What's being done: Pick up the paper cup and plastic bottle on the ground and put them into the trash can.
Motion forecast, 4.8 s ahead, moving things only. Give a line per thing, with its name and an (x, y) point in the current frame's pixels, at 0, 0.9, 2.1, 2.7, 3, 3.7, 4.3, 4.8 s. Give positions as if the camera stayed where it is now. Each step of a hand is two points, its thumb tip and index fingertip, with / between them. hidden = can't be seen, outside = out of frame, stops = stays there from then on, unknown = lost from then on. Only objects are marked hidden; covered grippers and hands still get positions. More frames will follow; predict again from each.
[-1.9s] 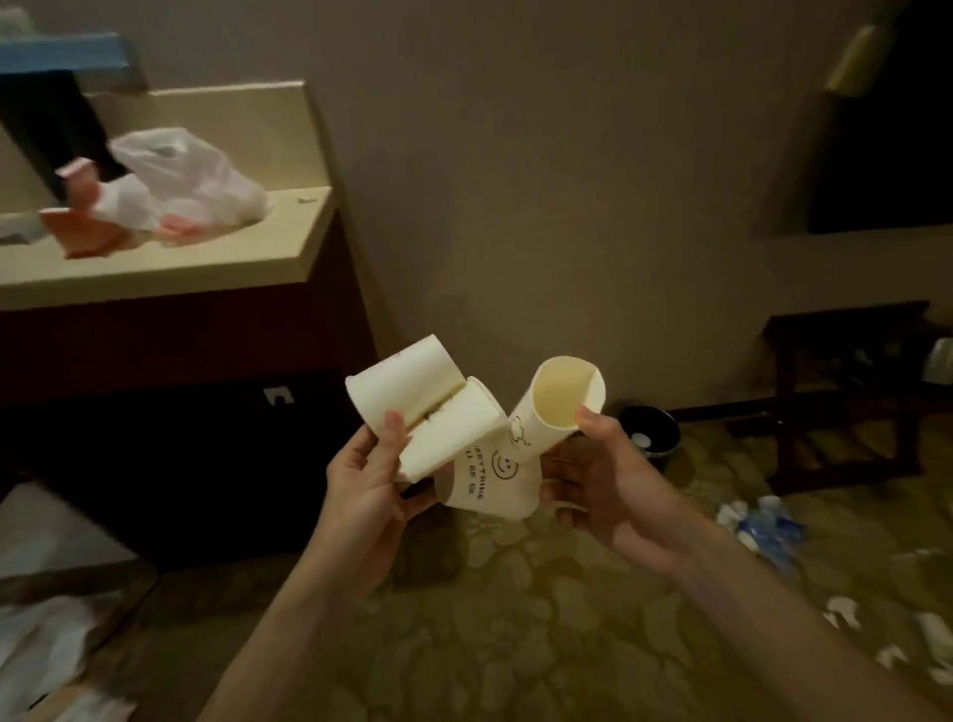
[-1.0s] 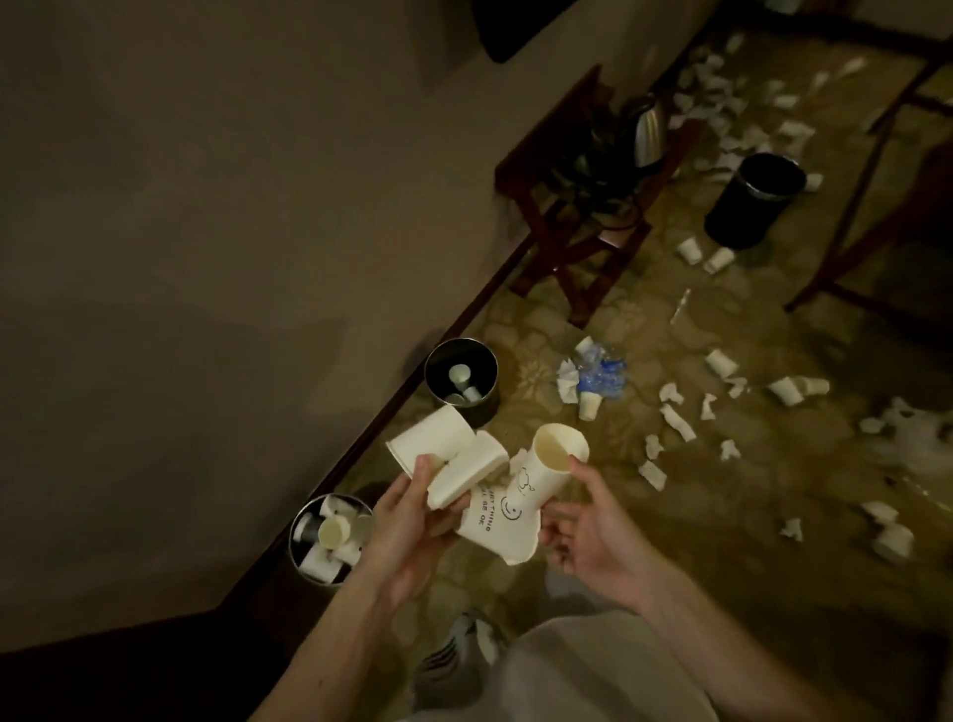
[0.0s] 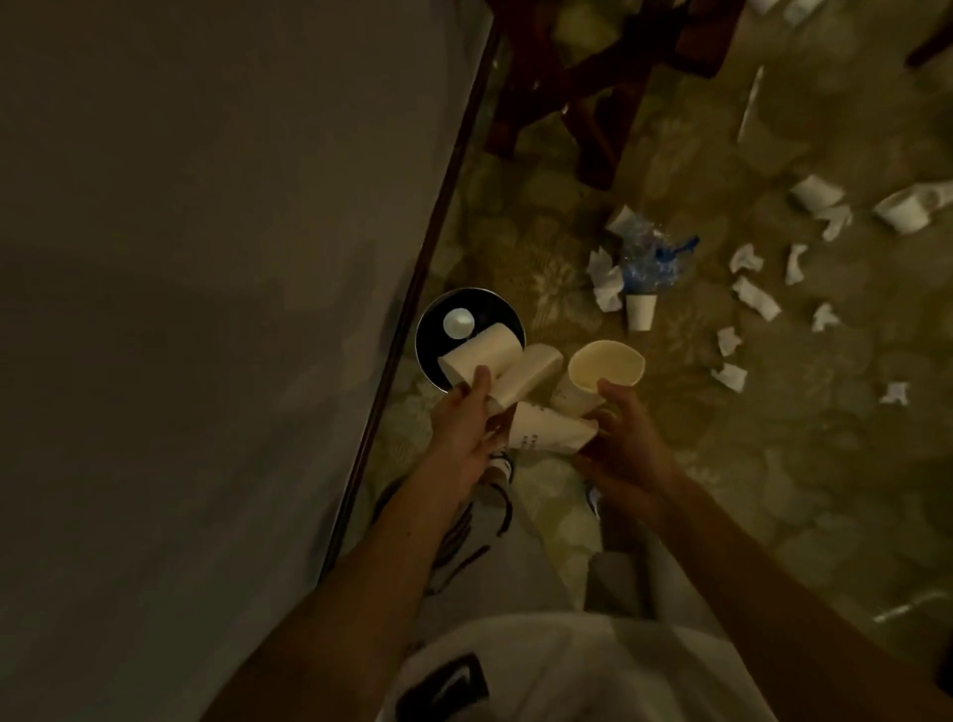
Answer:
bunch of white paper cups: (542, 390) (471, 355) stops
crushed blue plastic bottle: (654, 259) (654, 259) (654, 259) (654, 259) (654, 259) (647, 281) (651, 286) (664, 290)
small crumpled white tissue: hidden (540, 373) (576, 397) (657, 350) (680, 316) (677, 280) (672, 288) (688, 253)
left hand: (482, 369)/(489, 378) (450, 352)/(456, 358) (565, 393)/(566, 397) (636, 321)/(651, 341) (643, 276)/(640, 268) (660, 291)/(667, 249) (689, 273)/(676, 252) (706, 249)/(697, 258)
right hand: (585, 384)/(557, 397) (489, 331)/(482, 347) (587, 386)/(573, 394) (646, 335)/(647, 342) (676, 306)/(676, 310) (693, 266)/(669, 269) (686, 274)/(669, 273) (739, 259)/(697, 254)

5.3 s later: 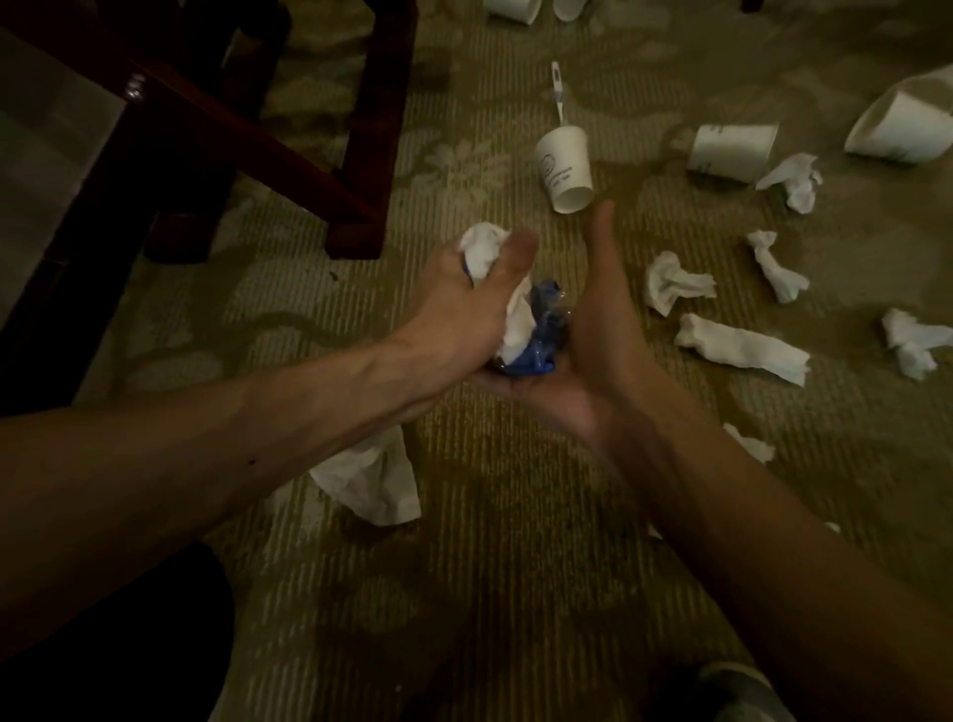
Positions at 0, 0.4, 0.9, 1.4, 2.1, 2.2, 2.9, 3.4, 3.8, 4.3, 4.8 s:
crushed blue plastic bottle: (539, 330) (423, 302) (483, 376) (515, 371) (507, 353) (501, 356) (407, 320) outside outside outside outside
small crumpled white tissue: (497, 290) (473, 386) (438, 371) (457, 405) (469, 372) (462, 368) (414, 406) hidden hidden hidden hidden
large crumpled white tissue: (372, 476) (372, 476) (372, 476) (388, 451) (412, 310) (411, 303) (319, 305) outside outside outside outside
left hand: (524, 238)/(518, 302) (486, 315)/(492, 335) (385, 353)/(365, 331) (384, 467)/(390, 420) (467, 336)/(455, 322) (452, 333)/(443, 321) (399, 377)/(414, 334) outside outside outside outside
right hand: (582, 213)/(469, 263) (457, 281)/(404, 322) (457, 370)/(455, 376) (481, 375)/(526, 365) (465, 344)/(514, 325) (467, 340)/(513, 326) (347, 309)/(377, 292) outside outside outside outside

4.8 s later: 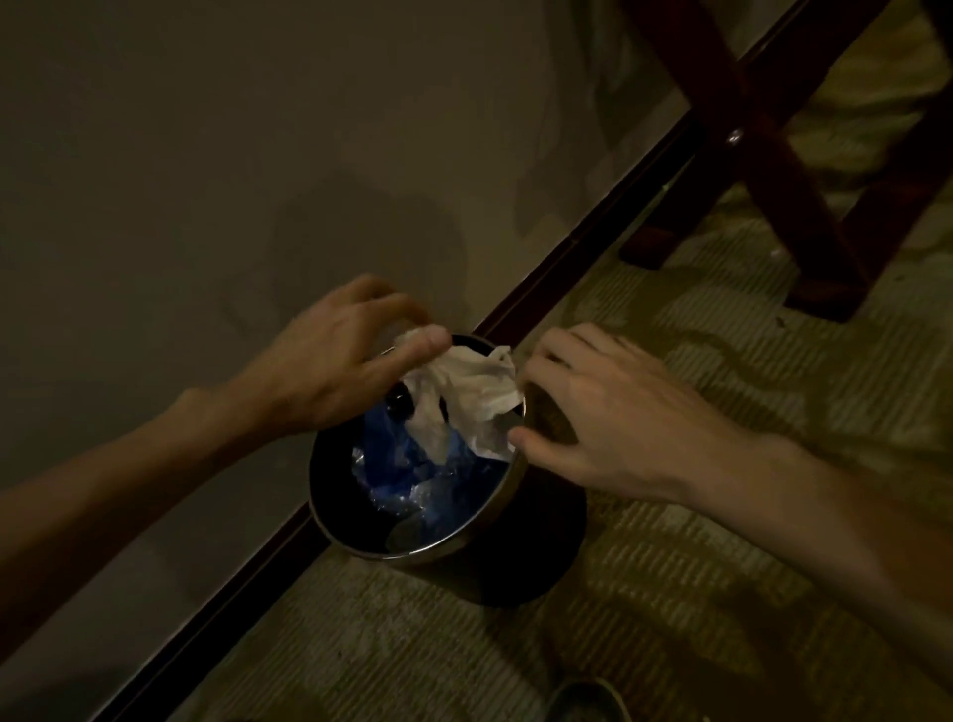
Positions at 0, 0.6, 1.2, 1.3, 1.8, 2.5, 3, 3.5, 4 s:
left hand: (456, 328)/(435, 338) outside outside outside outside outside outside outside outside
right hand: (506, 427)/(518, 386) outside outside outside outside outside outside outside outside

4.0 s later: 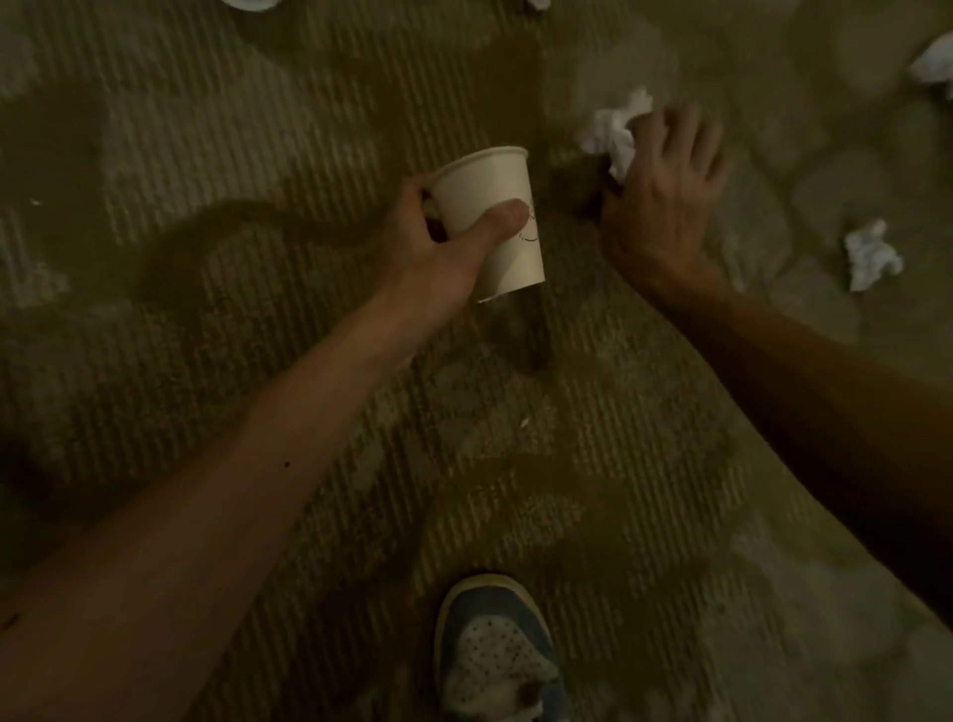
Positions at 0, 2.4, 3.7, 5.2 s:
paper cup with smiley face: (252, 4) hidden hidden outside

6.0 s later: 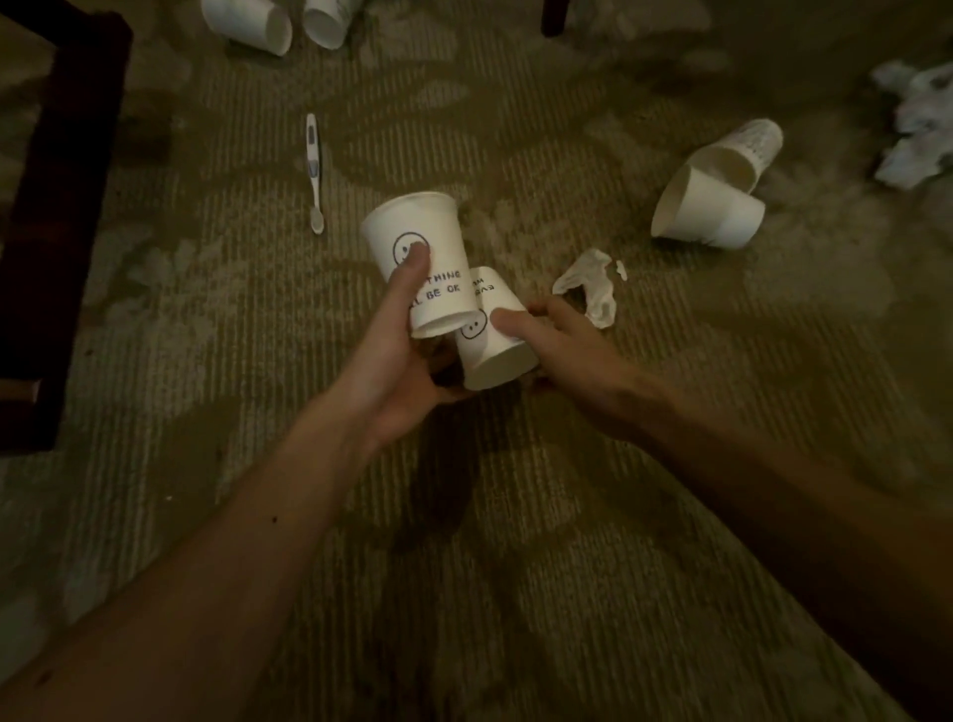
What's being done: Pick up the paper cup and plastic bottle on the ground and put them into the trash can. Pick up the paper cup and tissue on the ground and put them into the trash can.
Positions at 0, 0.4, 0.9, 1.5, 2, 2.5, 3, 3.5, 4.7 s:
paper cup with smiley face: (421, 262) (488, 266) (497, 262) (489, 258) (157, 251) (141, 305) (72, 502) (86, 664) hidden
paper cup with smiley face: (493, 330) (518, 368) (538, 353) (528, 350) (206, 340) (172, 398) (17, 659) outside hidden
torn crumpled white tissue: (591, 284) (591, 284) (575, 275) (587, 297) (273, 197) (282, 232) (352, 558) hidden hidden
white toothbrush: (314, 173) (314, 173) (314, 173) (314, 173) (314, 173) (308, 183) (306, 460) (279, 550) hidden
left hand: (431, 254)/(477, 283) (495, 262)/(539, 297) (509, 253)/(543, 278) (490, 249)/(527, 274) (155, 245)/(232, 274) (142, 300)/(219, 323) (64, 532)/(145, 526) (61, 712)/(151, 684) unknown
right hand: (496, 308)/(506, 315) (538, 322)/(515, 342) (573, 307)/(578, 270) (587, 300)/(576, 289) (263, 228)/(272, 192) (269, 242)/(309, 260) (330, 509)/(352, 510) (288, 557)/(300, 573) unknown

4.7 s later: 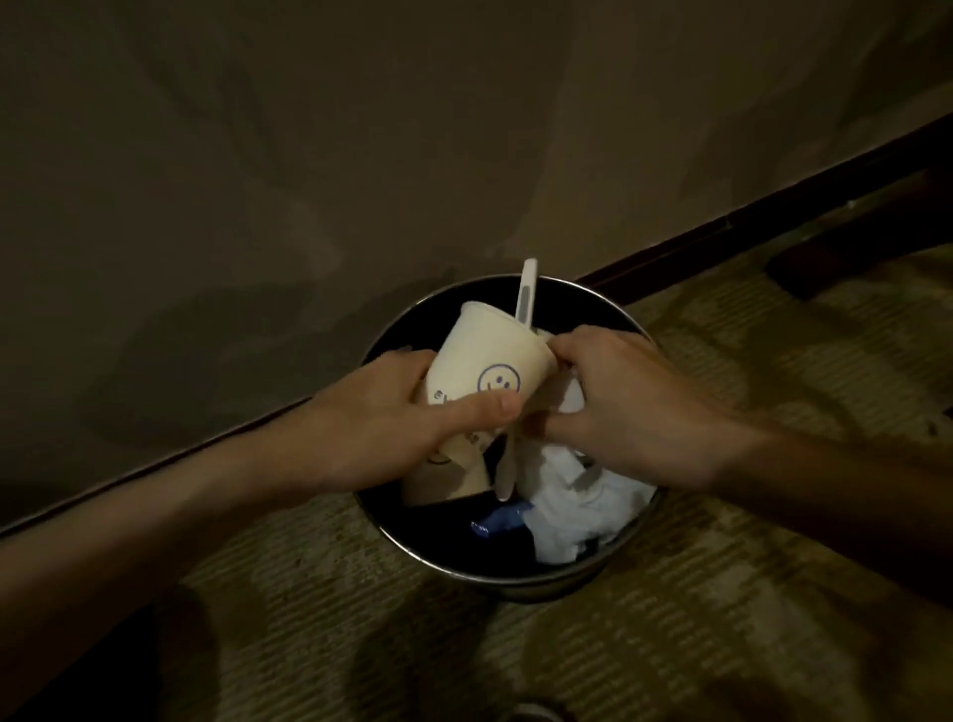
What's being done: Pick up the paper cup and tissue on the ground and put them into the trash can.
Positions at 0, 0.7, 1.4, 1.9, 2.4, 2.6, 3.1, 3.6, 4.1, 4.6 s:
paper cup with smiley face: (488, 372) (501, 443) hidden hidden hidden hidden hidden hidden hidden hidden
paper cup with smiley face: (447, 464) (430, 488) hidden hidden hidden hidden hidden hidden hidden hidden
white toothbrush: (521, 335) (561, 335) hidden hidden hidden hidden hidden hidden hidden hidden
left hand: (521, 407)/(497, 407) (523, 370)/(509, 342) unknown
right hand: (520, 409)/(522, 391) (565, 401)/(580, 423) unknown

